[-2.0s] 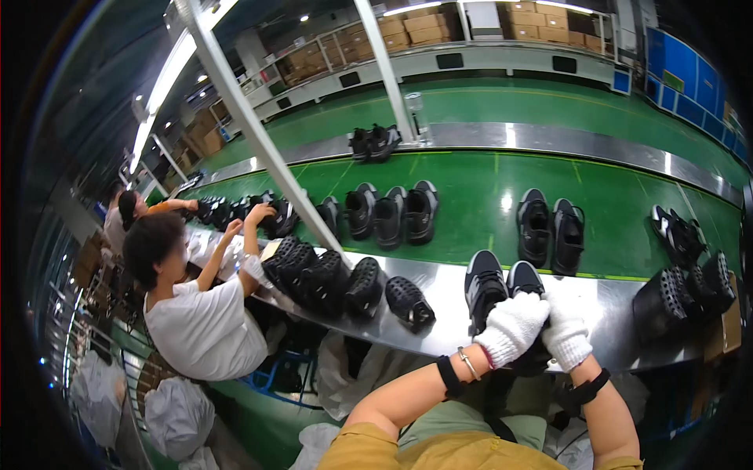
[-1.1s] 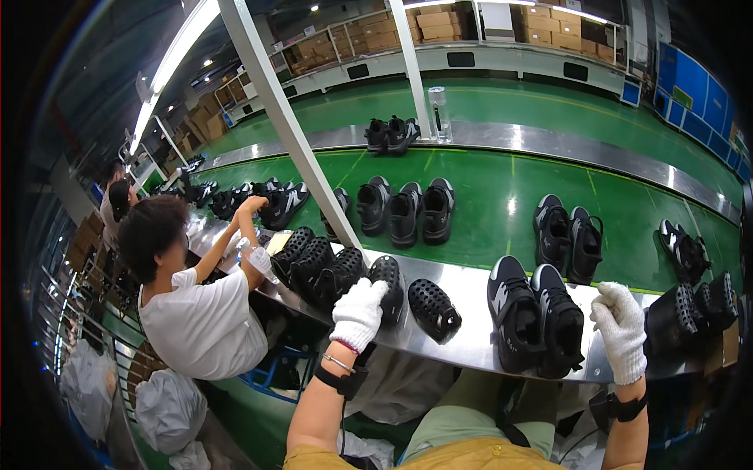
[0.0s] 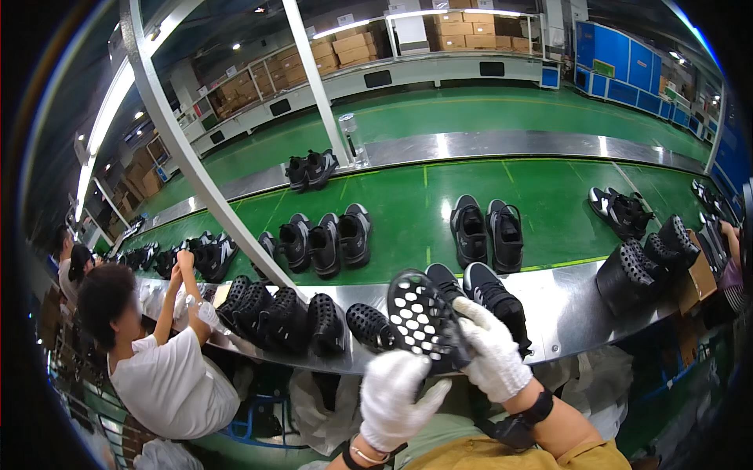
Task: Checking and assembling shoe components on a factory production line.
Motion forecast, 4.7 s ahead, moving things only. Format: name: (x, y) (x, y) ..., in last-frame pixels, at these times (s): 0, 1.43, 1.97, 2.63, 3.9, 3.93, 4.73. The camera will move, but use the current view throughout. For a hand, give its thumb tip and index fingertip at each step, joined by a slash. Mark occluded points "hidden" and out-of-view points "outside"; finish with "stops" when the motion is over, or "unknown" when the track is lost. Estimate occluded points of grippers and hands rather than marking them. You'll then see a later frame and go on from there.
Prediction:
black and grey sneaker, left foot: (447, 288) (450, 310) (433, 302) (449, 311) (454, 323) (454, 323) (469, 305)
black and grey sneaker, right foot: (497, 303) (497, 303) (497, 303) (497, 303) (497, 303) (497, 303) (512, 296)
black perforated shoe insert: (421, 317) (510, 344) (514, 338) (473, 335) hidden hidden hidden
left hand: (433, 383)/(411, 356) (444, 324)/(447, 327) (467, 332)/(456, 291) (465, 318)/(465, 308) (435, 342)/(429, 325) (436, 342)/(431, 325) (491, 331)/(466, 311)
right hand: (458, 322)/(450, 306) (527, 358)/(534, 329) (529, 347)/(535, 319) (465, 345)/(482, 320) (468, 312)/(462, 307) (467, 313)/(462, 307) (519, 367)/(519, 333)

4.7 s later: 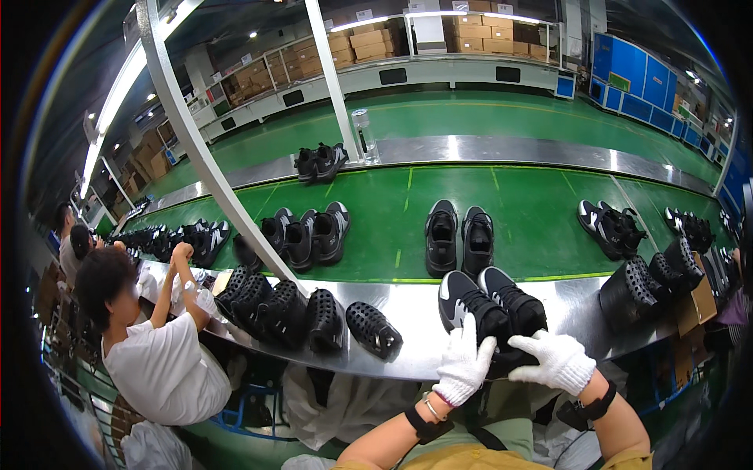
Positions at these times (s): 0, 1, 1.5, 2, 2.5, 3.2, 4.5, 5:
black and grey sneaker, left foot: (471, 311) (493, 224) stops
black and grey sneaker, right foot: (514, 305) (523, 224) stops
black and grey sneaker, left foot: (441, 237) (441, 237) (438, 259) (480, 321) stops
black and grey sneaker, right foot: (476, 241) (476, 241) (471, 249) (528, 319) (522, 317) (531, 320) (532, 325) (531, 327)
black perforated shoe insert: hidden hidden hidden hidden hidden hidden (660, 276) (644, 271)
left hand: (491, 340)/(467, 317) (473, 358)/(470, 340) (465, 354)/(456, 335) (468, 336)/(454, 319) (527, 372)/(519, 364) (527, 375)/(525, 358) (526, 305)/(522, 296) (526, 324)/(520, 285)
right hand: (515, 378)/(518, 344) (490, 239)/(497, 222) (442, 267)/(450, 256) (544, 358)/(547, 347) (530, 311)/(532, 304) (531, 318)/(534, 279) (648, 328)/(652, 323) (648, 291)/(642, 281)

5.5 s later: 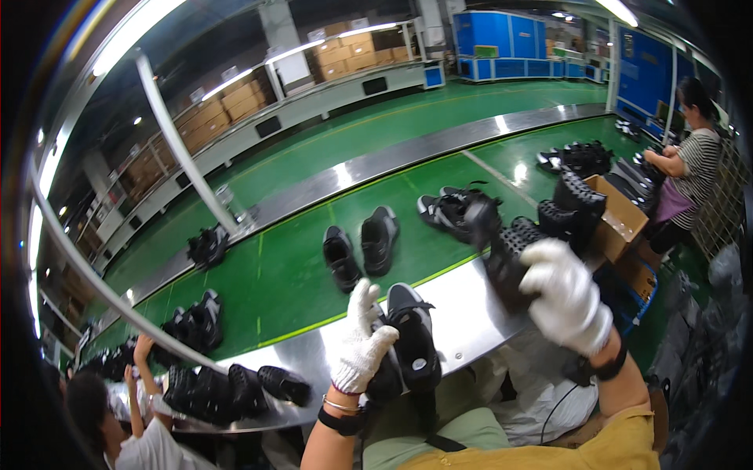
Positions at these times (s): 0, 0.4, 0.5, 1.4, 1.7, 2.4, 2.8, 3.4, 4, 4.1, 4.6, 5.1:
black and grey sneaker, right foot: (413, 336) (394, 327) (392, 330) (401, 314) (400, 318) (391, 343) (394, 349) (390, 342) (389, 325) stops
black perforated shoe insert: (499, 247) (398, 354) (415, 344) hidden hidden hidden hidden hidden hidden hidden hidden hidden
black perforated shoe insert: hidden hidden hidden hidden hidden hidden hidden hidden (236, 389) (236, 390) (241, 389) (228, 428)
left hand: (399, 329)/(365, 284) (375, 329)/(366, 311) (384, 320)/(372, 312) (409, 316)/(404, 308) (412, 312)/(408, 309) (384, 350)/(387, 343) (375, 360)/(371, 348) (394, 351)/(387, 346) (267, 412)/(237, 406) (262, 412)/(232, 405) (265, 417)/(242, 405) (228, 433)/(222, 403)
right hand: (546, 291)/(532, 283) (427, 381)/(419, 335) (426, 358)/(424, 325) (411, 340)/(400, 318) (409, 353)/(401, 318) (441, 317)/(437, 316) (419, 333)/(417, 330) (415, 349)/(400, 320) (296, 438)/(283, 421) (275, 413)/(265, 398) (260, 401)/(254, 386) (263, 447)/(255, 416)

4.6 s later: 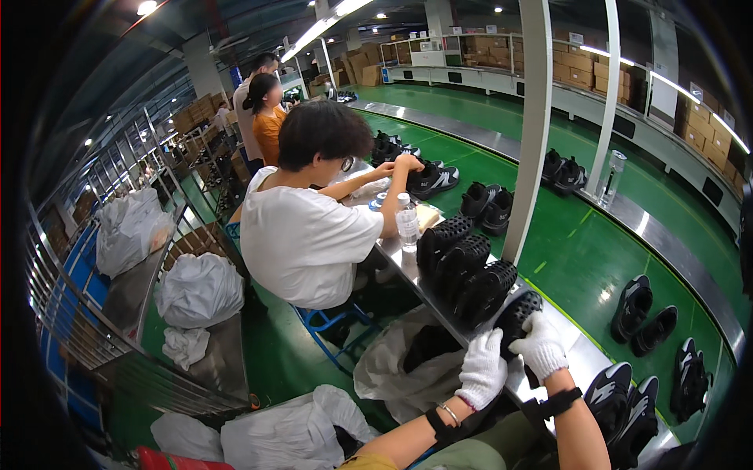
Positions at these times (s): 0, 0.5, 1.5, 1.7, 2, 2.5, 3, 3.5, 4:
black perforated shoe insert: (518, 320) (515, 361) outside (618, 469) (642, 427) (616, 415) (619, 419) (660, 431) (623, 458)
left hand: (496, 356)/(498, 328) (518, 370)/(528, 331) (599, 433)/(613, 411) (601, 426)/(612, 403) (608, 405)/(602, 398) (597, 419)/(584, 430) (605, 415)/(602, 421) (605, 448)/(628, 404) (622, 424)/(626, 415)
right hand: (517, 346)/(528, 331) (531, 418)/(548, 381) outside outside (634, 457)/(651, 432) (630, 443)/(639, 423) (624, 436)/(641, 422) (662, 450)/(669, 431) (634, 463)/(646, 449)

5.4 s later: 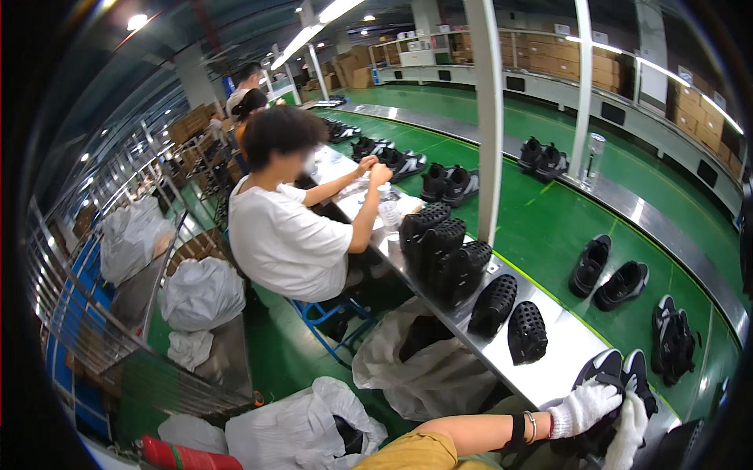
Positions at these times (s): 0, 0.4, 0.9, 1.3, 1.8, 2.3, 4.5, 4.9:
black and grey sneaker, left foot: (598, 394) (611, 390) (607, 395) (614, 391) (639, 329) (647, 301) stops
black and grey sneaker, right foot: (637, 382) (637, 382) (637, 382) (639, 396) (656, 338) (665, 303) stops
black and grey sneaker, left foot: (664, 336) (664, 336) (664, 336) (664, 336) (664, 336) (683, 318) (620, 383) (620, 383)
black and grey sneaker, right foot: (681, 344) (681, 344) (681, 344) (681, 344) (681, 344) (699, 331) (680, 426) (680, 426)
black perforated shoe insert: hidden hidden hidden hidden hidden hidden (636, 466) (632, 446)
left hand: (605, 407)/(610, 399) (562, 407)/(575, 379) (552, 414)/(570, 398) (594, 413)/(591, 380) (554, 406)/(559, 384) (559, 408)/(566, 394) (632, 433)/(646, 390) (639, 430)/(645, 404)
right hand: (627, 400)/(627, 390) (613, 404)/(613, 395) (612, 408)/(614, 397) (592, 460)/(619, 426) (626, 354)/(635, 352) (683, 331)/(698, 321) outside/(652, 465) (619, 462)/(636, 453)

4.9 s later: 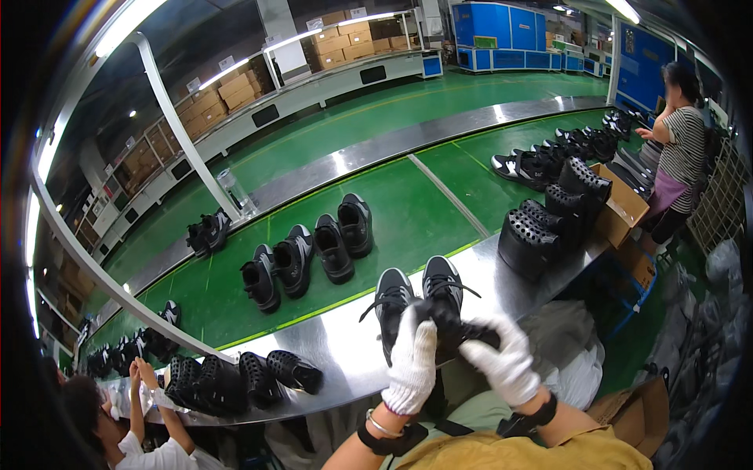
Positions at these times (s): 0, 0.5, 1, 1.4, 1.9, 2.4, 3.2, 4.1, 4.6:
black and grey sneaker, right foot: (444, 296) (434, 302) (438, 308) (445, 309) (446, 318) (449, 325) (462, 310) (429, 302) (429, 302)
black perforated shoe insert: (456, 330) (482, 338) hidden hidden hidden hidden hidden hidden hidden
black perforated shoe insert: (294, 370) (294, 370) (294, 370) (294, 370) (294, 370) (294, 370) (294, 370) (296, 368) (303, 406)
left hand: (437, 323)/(417, 302) (431, 299)/(428, 297) (448, 308)/(448, 299) (459, 314)/(458, 310) (447, 321)/(449, 312) (416, 343)/(427, 328) (430, 324)/(435, 310) (321, 393)/(289, 378) (266, 413)/(263, 383)
right hand: (465, 349)/(471, 325) (494, 347)/(502, 324) (448, 325)/(450, 300) (456, 315)/(460, 301) (471, 292)/(469, 292) (464, 315)/(465, 315) (446, 320)/(444, 309) (302, 368)/(297, 361) (334, 418)/(317, 399)

